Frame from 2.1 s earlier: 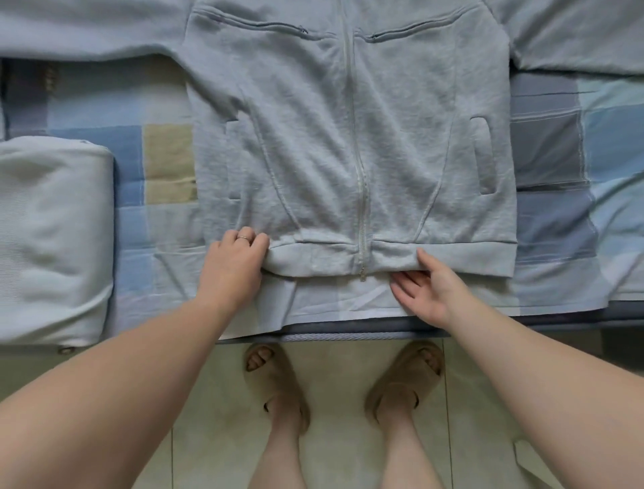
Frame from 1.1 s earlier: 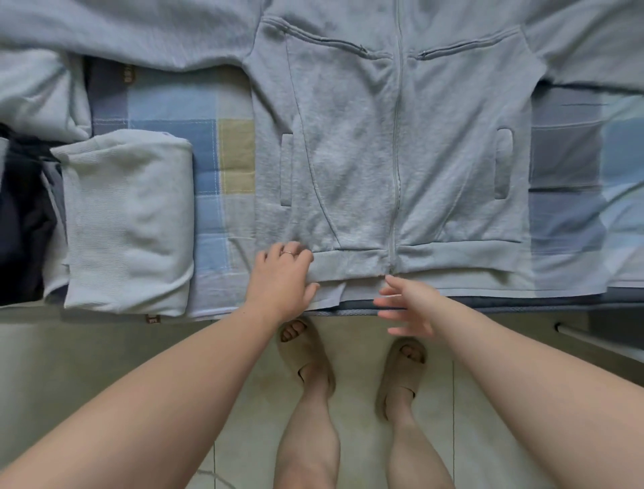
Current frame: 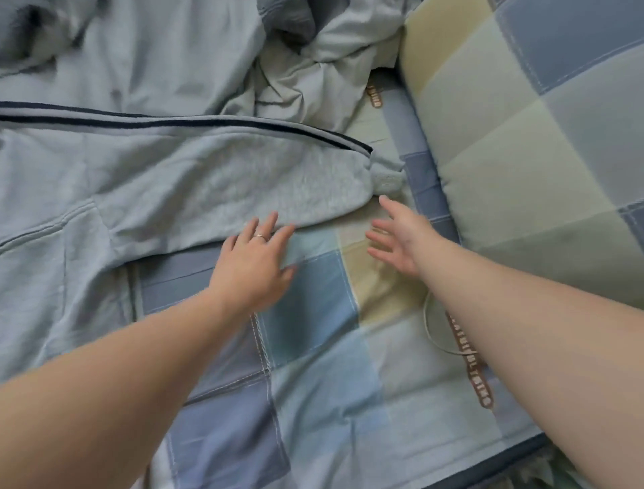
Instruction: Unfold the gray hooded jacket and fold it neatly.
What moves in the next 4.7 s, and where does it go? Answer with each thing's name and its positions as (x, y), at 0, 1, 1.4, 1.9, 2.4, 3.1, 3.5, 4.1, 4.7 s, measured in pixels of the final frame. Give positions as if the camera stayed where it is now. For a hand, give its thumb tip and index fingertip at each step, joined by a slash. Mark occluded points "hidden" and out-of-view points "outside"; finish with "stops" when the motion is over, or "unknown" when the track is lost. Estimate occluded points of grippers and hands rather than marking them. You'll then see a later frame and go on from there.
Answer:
light gray zip jacket with navy stripes: (70, 242) outside outside outside outside outside outside outside (1, 323)
left hand: (293, 264)/(292, 219) (193, 111)/(245, 133) outside outside outside outside outside outside outside
right hand: (377, 200)/(378, 211) (253, 139)/(262, 136) outside outside outside outside outside outside outside

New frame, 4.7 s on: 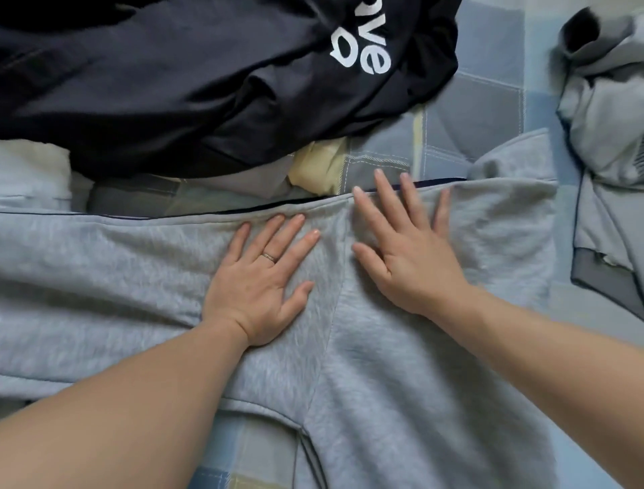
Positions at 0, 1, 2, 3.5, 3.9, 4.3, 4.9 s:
light gray zip jacket with navy stripes: (413, 373) (413, 373) (413, 373) (427, 454) outside outside (427, 481)
left hand: (306, 282)/(308, 232) (421, 252)/(414, 209) (434, 434)/(425, 372) outside outside outside outside
right hand: (356, 243)/(356, 192) (453, 265)/(459, 218) (464, 404)/(481, 347) outside outside outside outside

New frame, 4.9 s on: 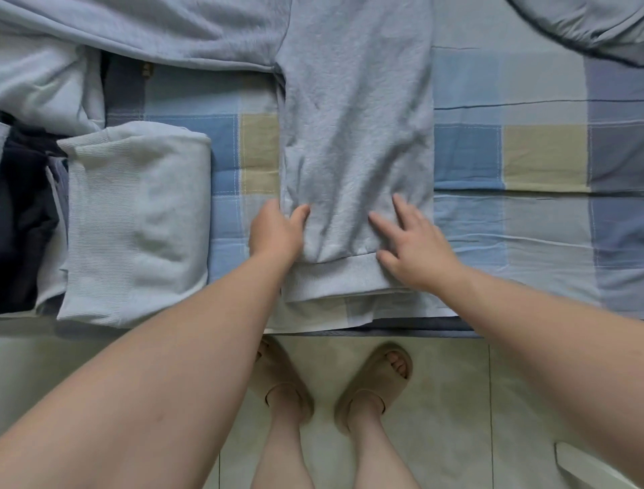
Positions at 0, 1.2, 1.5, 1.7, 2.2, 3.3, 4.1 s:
light gray zip jacket with navy stripes: (357, 101) (347, 77) (347, 77) (347, 77) outside (384, 80) (362, 140)
left hand: (307, 202)/(288, 211) (254, 166)/(259, 162) outside outside outside outside (361, 10)/outside
right hand: (377, 251)/(372, 211) (293, 213)/(305, 210) (134, 38)/(148, 13) outside outside outside (371, 25)/outside

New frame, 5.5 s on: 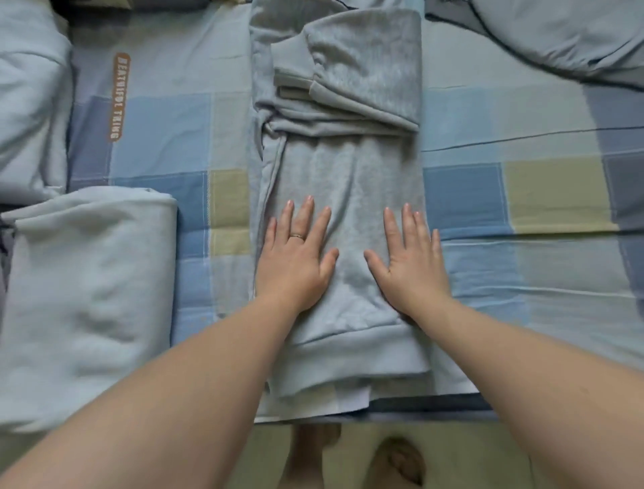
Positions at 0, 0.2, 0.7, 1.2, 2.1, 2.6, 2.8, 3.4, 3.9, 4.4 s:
light gray zip jacket with navy stripes: (342, 166) (342, 166) (341, 185) (337, 197) outside (343, 314) (344, 279) (338, 293) (335, 278) (347, 276)
left hand: (332, 247)/(323, 205) (320, 320)/(309, 277) (299, 321)/(249, 305) (277, 393)/(266, 409) unknown
right hand: (368, 250)/(389, 209) (379, 307)/(393, 265) (378, 327)/(414, 313) (400, 390)/(411, 384) unknown

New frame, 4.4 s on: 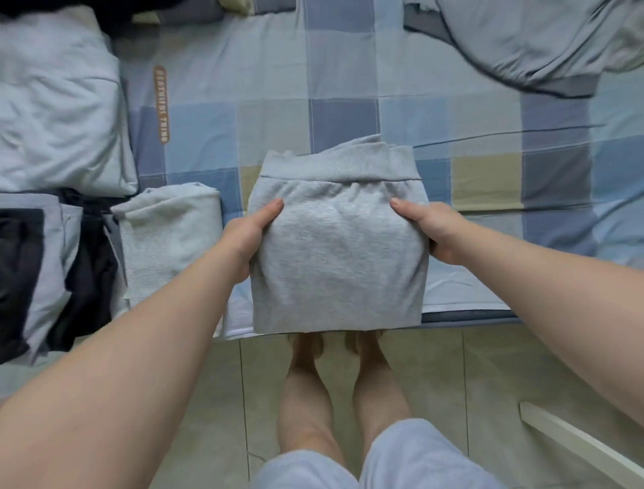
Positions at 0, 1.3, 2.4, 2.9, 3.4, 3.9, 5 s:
light gray zip jacket with navy stripes: (339, 242) (332, 218) (340, 213) (289, 202) (187, 249) (179, 245) (183, 258)
left hand: (289, 198)/(281, 214) (319, 200)/(314, 176) (298, 190)/(260, 206) (201, 227)/(205, 243) (125, 320)/(144, 328) (151, 292)/(127, 277) (130, 184)/(120, 162)
right hand: (387, 203)/(387, 211) (338, 192)/(337, 167) (356, 197)/(368, 195) (263, 175)/(289, 173) (124, 227)/(143, 201) (137, 267)/(104, 240) (149, 126)/(128, 80)

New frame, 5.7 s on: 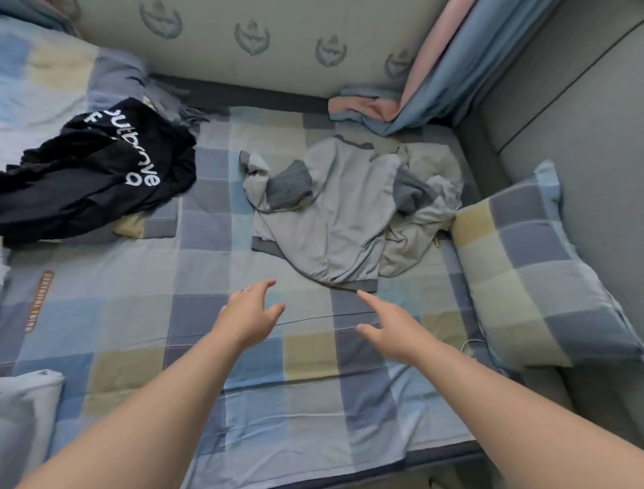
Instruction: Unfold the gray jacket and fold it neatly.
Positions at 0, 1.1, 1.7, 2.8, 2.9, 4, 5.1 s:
gray jacket with dark ribbed patches and black lining: (332, 207) (333, 230) (323, 275) (275, 231) (276, 210) (307, 343) (384, 402)
left hand: (282, 302)/(272, 279) (323, 275)/(320, 277) (287, 211)/(274, 229) unknown
right hand: (356, 322)/(357, 288) (353, 283)/(352, 284) (379, 230)/(378, 251) unknown

